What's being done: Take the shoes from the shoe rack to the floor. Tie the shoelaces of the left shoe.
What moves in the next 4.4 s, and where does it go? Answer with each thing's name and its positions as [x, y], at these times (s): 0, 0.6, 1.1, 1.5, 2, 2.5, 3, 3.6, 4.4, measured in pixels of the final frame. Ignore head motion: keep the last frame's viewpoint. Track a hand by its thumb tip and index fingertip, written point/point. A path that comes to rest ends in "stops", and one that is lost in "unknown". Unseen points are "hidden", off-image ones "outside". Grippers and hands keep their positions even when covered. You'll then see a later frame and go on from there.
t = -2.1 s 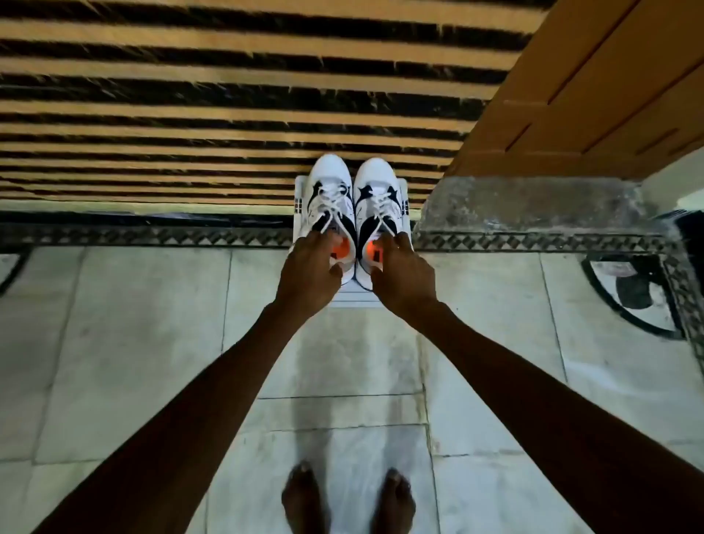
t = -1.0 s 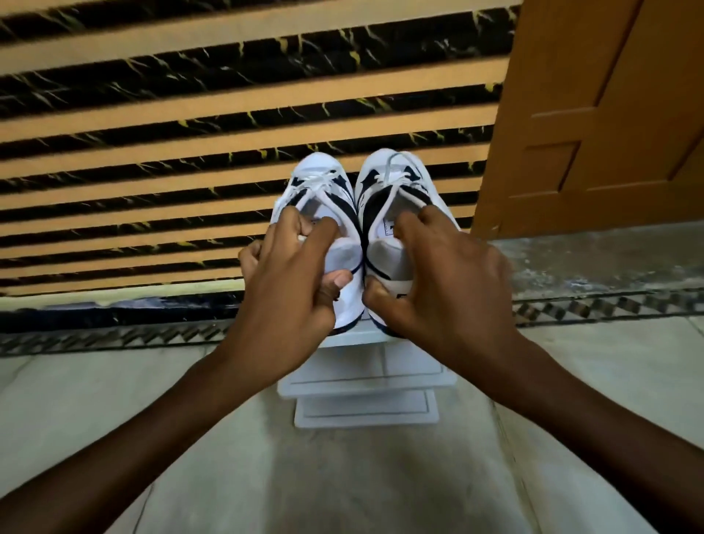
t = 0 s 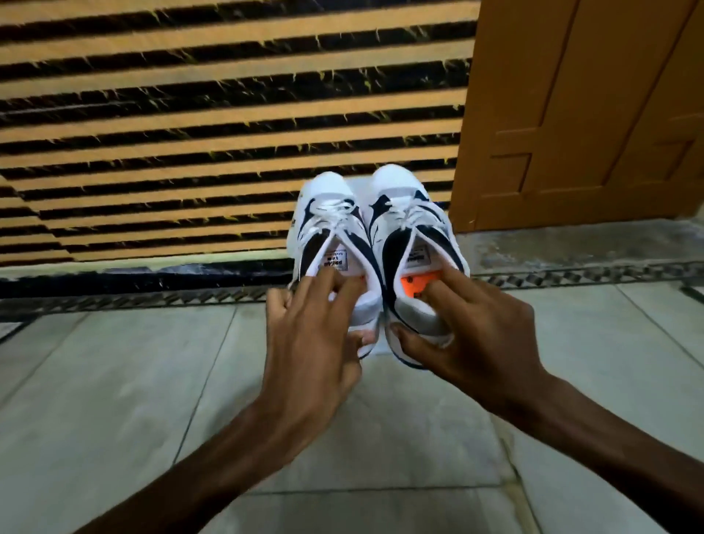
white and black sneaker: [334, 255] [342, 405] [351, 410] [348, 408] [350, 413] [342, 416] stops
white and black sneaker: [411, 255] [406, 403] [406, 410] [403, 409] [404, 417] stops
left hand: [358, 341]/[365, 293] [361, 501]/[361, 465] [371, 492]/[365, 460] [367, 485]/[361, 452] [341, 416]/[327, 408] [334, 418]/[329, 405] [332, 379]/[335, 383] [329, 313]/[338, 317] [350, 372]/[338, 355]
right hand: [400, 321]/[428, 307] [393, 488]/[411, 471] [397, 477]/[408, 453] [395, 480]/[407, 454] [374, 409]/[381, 407] [348, 416]/[355, 407] [346, 389]/[354, 399] [324, 357]/[333, 369] [343, 344]/[340, 354]

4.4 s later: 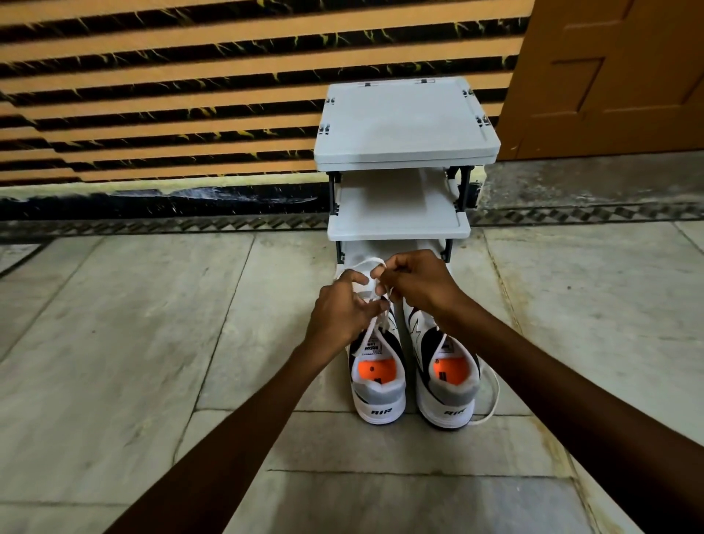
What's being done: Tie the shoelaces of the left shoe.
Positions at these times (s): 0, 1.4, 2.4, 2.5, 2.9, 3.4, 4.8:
left hand: [386, 300]/[372, 283] [365, 327]/[364, 327] [354, 304]/[360, 308] [354, 298]/[362, 295] [364, 300]/[362, 290] [382, 313]/[377, 293] [356, 323]/[367, 295]
right hand: [380, 270]/[376, 281] [388, 329]/[380, 318] [384, 297]/[383, 316] [386, 292]/[382, 306] [385, 290]/[377, 291] [387, 306]/[378, 308] [380, 315]/[375, 293]

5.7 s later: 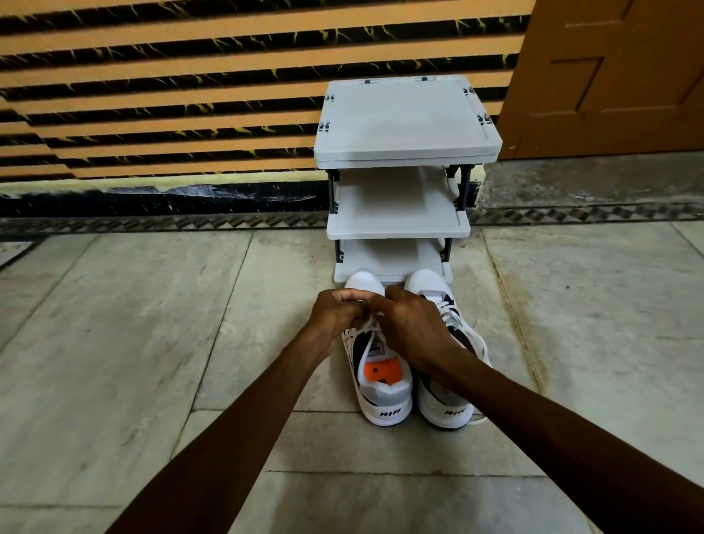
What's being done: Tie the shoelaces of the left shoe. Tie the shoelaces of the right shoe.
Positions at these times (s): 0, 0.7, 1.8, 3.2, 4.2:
white and black sneaker: [375, 348] [375, 348] [376, 348] [359, 344] [367, 344]
left hand: [364, 312]/[375, 300] [357, 306]/[358, 304] [355, 298]/[338, 301] [352, 340]/[343, 317] [433, 282]/[438, 284]
right hand: [384, 322]/[374, 306] [394, 341]/[389, 342] [377, 312]/[384, 330] [369, 341]/[372, 331] [451, 301]/[444, 315]

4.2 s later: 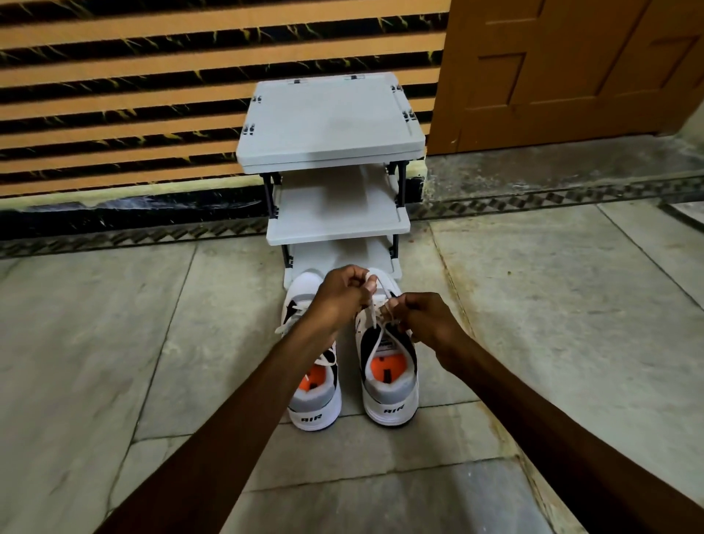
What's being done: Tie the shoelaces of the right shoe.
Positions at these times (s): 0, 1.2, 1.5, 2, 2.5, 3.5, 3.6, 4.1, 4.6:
left hand: [372, 282]/[375, 283] [378, 301]/[382, 300] [403, 309]/[392, 292] [387, 308]/[386, 309] [377, 296]/[389, 287] [309, 281]/[298, 282] [305, 299]/[288, 291] [370, 320]/[373, 321] [356, 326]/[363, 323]
right hand: [392, 299]/[386, 313] [398, 273]/[395, 294] [392, 276]/[392, 294] [391, 280]/[392, 297] [386, 283]/[388, 299] [435, 299]/[439, 308] [445, 314]/[452, 324] [392, 329]/[393, 326] [401, 331]/[411, 333]

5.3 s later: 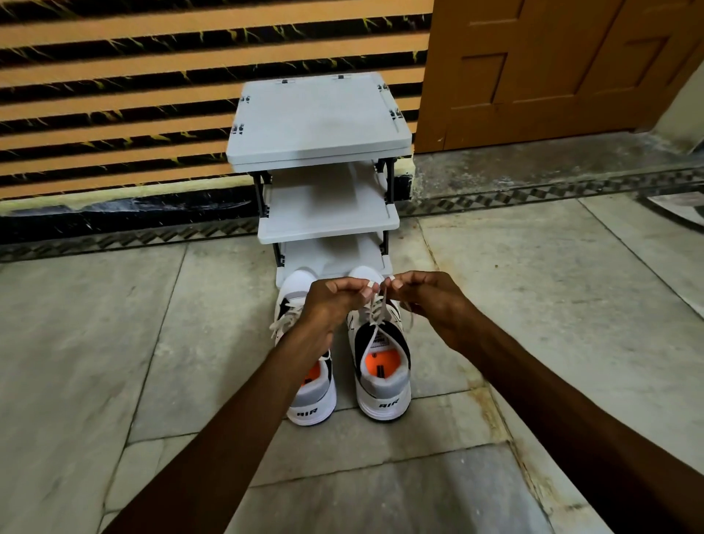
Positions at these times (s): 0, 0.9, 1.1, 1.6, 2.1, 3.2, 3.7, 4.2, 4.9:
left hand: [371, 295]/[367, 288] [378, 290]/[384, 270] [381, 291]/[388, 270] [391, 300]/[399, 272] [381, 301]/[394, 272] [373, 314]/[369, 281] [372, 300]/[385, 297] [365, 303]/[379, 294] [354, 297]/[351, 298]
right hand: [394, 286]/[385, 285] [387, 288]/[385, 284] [393, 292]/[386, 287] [389, 298]/[385, 296] [389, 299]/[403, 278] [382, 305]/[381, 290] [383, 315]/[373, 297] [388, 324]/[378, 309] [393, 316]/[395, 312]

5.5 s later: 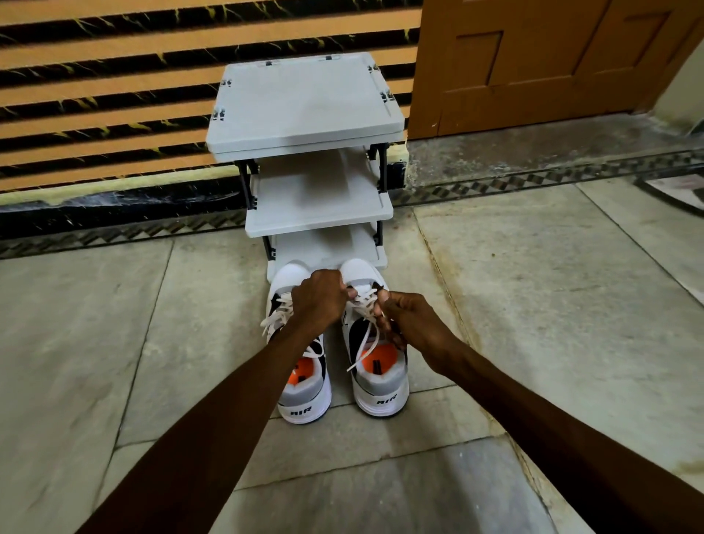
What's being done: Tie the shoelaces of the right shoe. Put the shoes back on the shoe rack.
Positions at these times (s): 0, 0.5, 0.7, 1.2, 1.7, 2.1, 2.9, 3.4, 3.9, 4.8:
white and black sneaker: [297, 342] [297, 342] [297, 342] [297, 342] [298, 343] [290, 347] [294, 340] [252, 303] outside [249, 47]
white and black sneaker: [373, 338] [371, 335] [371, 335] [372, 337] [358, 336] [348, 341] [356, 337] [377, 280] outside [315, 45]
left hand: [355, 286]/[340, 290] [352, 284]/[335, 282] [351, 284]/[335, 281] [343, 288]/[325, 287] [318, 329]/[303, 303] [308, 339]/[295, 342] [304, 358]/[310, 325] [298, 249]/[283, 212] outside [269, 56]/[269, 26]
right hand: [380, 289]/[378, 318] [381, 300]/[382, 331] [382, 302]/[383, 333] [362, 339]/[383, 311] [336, 365]/[356, 303] [337, 367]/[360, 331] [347, 365]/[356, 332] [344, 263]/[390, 242] outside [301, 57]/[315, 24]

